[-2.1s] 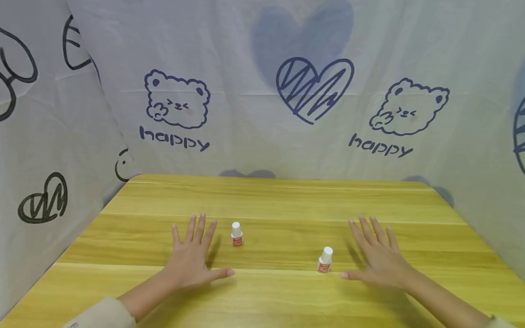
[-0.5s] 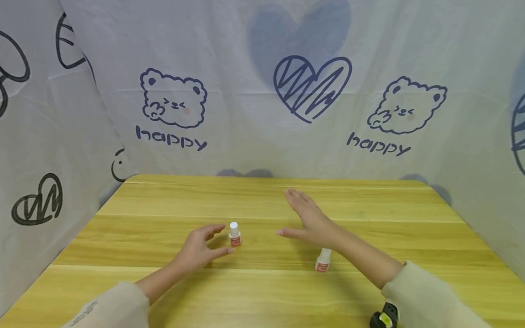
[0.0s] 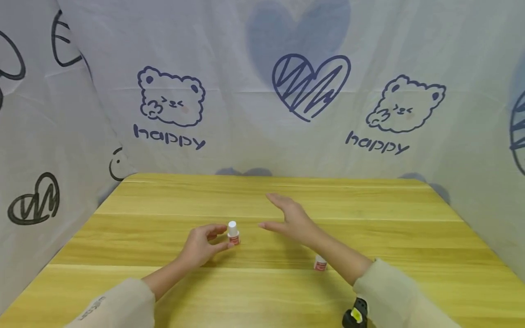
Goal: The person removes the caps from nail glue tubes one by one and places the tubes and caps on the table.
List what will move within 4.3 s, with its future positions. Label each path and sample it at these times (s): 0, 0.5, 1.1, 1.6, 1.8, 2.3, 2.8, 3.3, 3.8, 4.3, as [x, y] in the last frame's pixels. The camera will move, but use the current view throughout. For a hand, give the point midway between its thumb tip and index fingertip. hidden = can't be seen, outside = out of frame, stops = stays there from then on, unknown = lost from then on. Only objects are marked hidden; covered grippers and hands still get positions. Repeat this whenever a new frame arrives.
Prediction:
right hand: [262, 206] [247, 215] [234, 217] [231, 220] stops

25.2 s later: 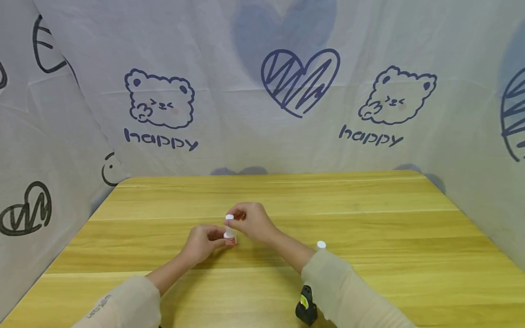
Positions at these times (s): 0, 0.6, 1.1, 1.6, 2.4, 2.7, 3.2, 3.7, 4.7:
white nail glue cap with brush: [229, 220] [233, 219] [237, 220] [240, 223] [245, 228] [246, 229] [249, 230] [247, 230] [251, 235]
right hand: [226, 218] [230, 217] [234, 218] [240, 221] [239, 229] [241, 229] [243, 229] [243, 228] [249, 232]

